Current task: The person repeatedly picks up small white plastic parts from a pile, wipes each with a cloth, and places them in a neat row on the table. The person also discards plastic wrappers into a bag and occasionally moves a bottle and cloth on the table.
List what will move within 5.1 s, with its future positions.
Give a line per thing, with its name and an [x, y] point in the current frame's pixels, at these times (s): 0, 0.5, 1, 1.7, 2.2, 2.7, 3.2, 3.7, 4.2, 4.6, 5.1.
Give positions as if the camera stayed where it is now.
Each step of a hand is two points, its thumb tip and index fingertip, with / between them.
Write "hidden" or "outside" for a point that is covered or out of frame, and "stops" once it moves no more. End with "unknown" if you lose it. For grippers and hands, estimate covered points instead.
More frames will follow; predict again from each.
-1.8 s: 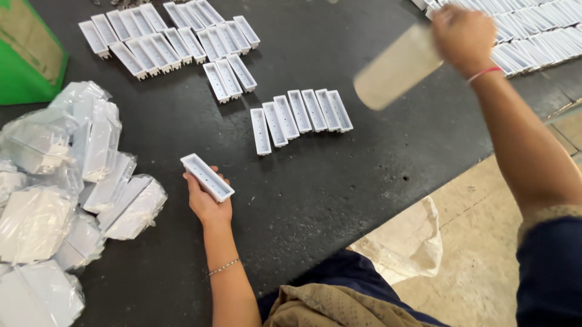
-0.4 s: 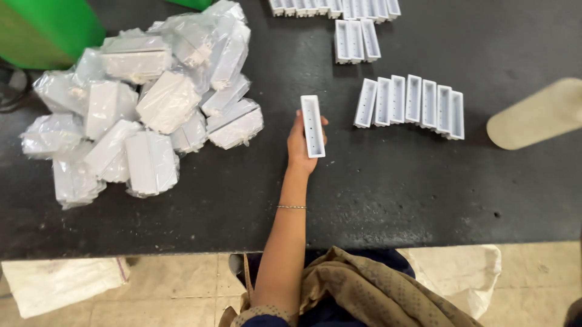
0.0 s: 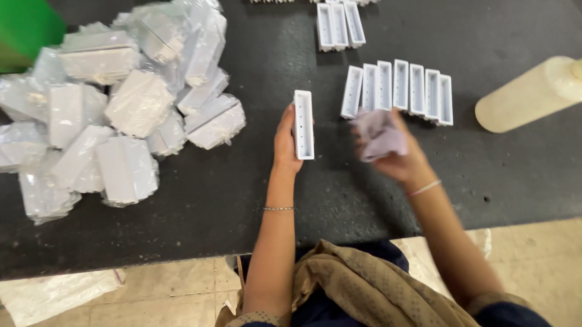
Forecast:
white rectangular plastic part: [304, 124] [305, 120] [308, 128] [306, 123] [308, 127] [293, 123] [308, 127] [306, 145] [302, 147] [293, 142] [303, 133]
pale lilac cloth: [380, 135] [347, 152] [301, 97] [294, 155] [299, 132] [331, 175] [339, 102] [312, 114] [309, 122] [310, 202] [340, 172]
left hand: [290, 106]/[303, 104] [288, 105]/[300, 96] [295, 108]/[305, 94] [292, 108]/[303, 97] [292, 109]/[304, 98] [281, 106]/[298, 100] [295, 106]/[315, 93] [290, 106]/[318, 89] [287, 107]/[313, 93] [271, 105]/[294, 86] [273, 103]/[292, 89]
right hand: [402, 105]/[364, 113] [356, 144]/[339, 129] [320, 119]/[301, 104] [313, 161]/[292, 158] [318, 146]/[295, 142] [343, 181]/[329, 172] [343, 108]/[340, 90] [322, 150]/[306, 126] [317, 153]/[300, 132] [330, 215]/[312, 202] [348, 168]/[339, 157]

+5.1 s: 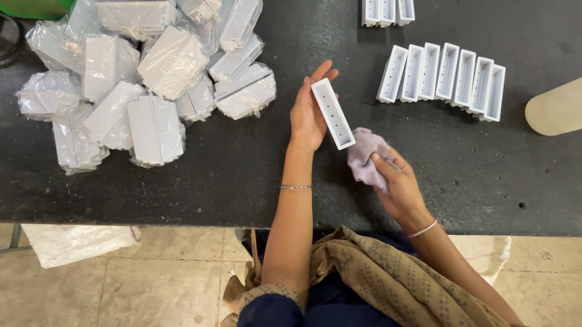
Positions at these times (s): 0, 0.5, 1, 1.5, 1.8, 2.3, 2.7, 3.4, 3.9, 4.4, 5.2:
white rectangular plastic part: [333, 114] [332, 104] [324, 102] [318, 82] [337, 96] [363, 106] [348, 98] [318, 84] [336, 90] [360, 99] [336, 100]
pale lilac cloth: [367, 158] [367, 90] [355, 104] [348, 109] [361, 102] [384, 86] [382, 82] [341, 119] [369, 97] [375, 99] [370, 96]
left hand: [305, 78]/[327, 65] [315, 77]/[329, 72] [294, 81]/[317, 79] [273, 87]/[285, 69] [302, 86]/[316, 91] [350, 98]/[351, 86] [328, 89]/[344, 86] [298, 80]/[317, 79] [314, 81]/[329, 71] [343, 87]/[350, 71] [323, 92]/[322, 80]
right hand: [376, 155]/[368, 142] [375, 90]/[371, 77] [363, 100]/[359, 89] [357, 97]/[342, 84] [363, 95]/[360, 82] [383, 86]/[387, 75] [386, 90]/[390, 70] [352, 128]/[345, 115] [376, 92]/[377, 74] [372, 94]/[370, 87] [388, 86]/[377, 79]

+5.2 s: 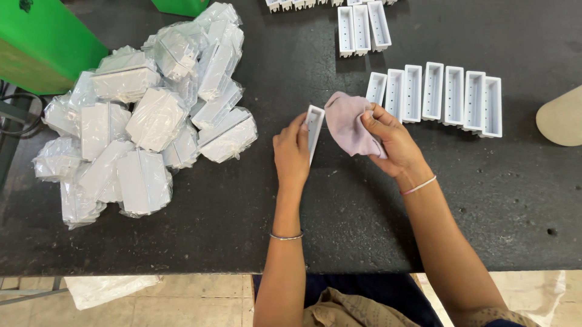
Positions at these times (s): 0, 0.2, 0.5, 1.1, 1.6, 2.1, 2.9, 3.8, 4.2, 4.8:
white rectangular plastic part: [312, 134] [306, 130] [304, 116] [304, 116] [304, 116] [304, 116] [303, 141] [304, 144] [304, 140] [299, 143]
pale lilac cloth: [351, 125] [349, 126] [346, 139] [332, 130] [326, 138] [375, 103] [322, 106] [315, 118] [320, 145] [358, 121]
left hand: [303, 126]/[303, 114] [308, 122]/[301, 107] [341, 134]/[328, 116] [309, 123]/[319, 118] [320, 126]/[319, 119] [277, 121]/[280, 120] [311, 132]/[309, 118] [315, 130]/[314, 111] [316, 128]/[315, 112] [336, 143]/[306, 109]
right hand: [367, 113]/[356, 108] [364, 113]/[357, 109] [350, 121]/[356, 111] [351, 118]/[332, 104] [337, 136]/[327, 108] [381, 99]/[378, 84] [332, 113]/[319, 95] [327, 120]/[311, 109] [332, 150]/[314, 137] [362, 128]/[351, 109]

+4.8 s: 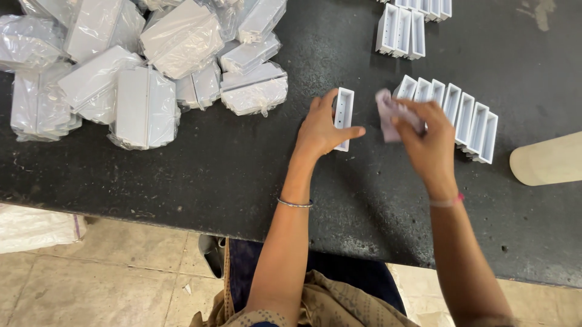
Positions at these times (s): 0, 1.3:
pale lilac cloth: [395, 116] [342, 93]
left hand: [358, 132]/[335, 91] [336, 146]/[321, 106]
right hand: [395, 124]/[393, 103] [353, 104]/[341, 89]

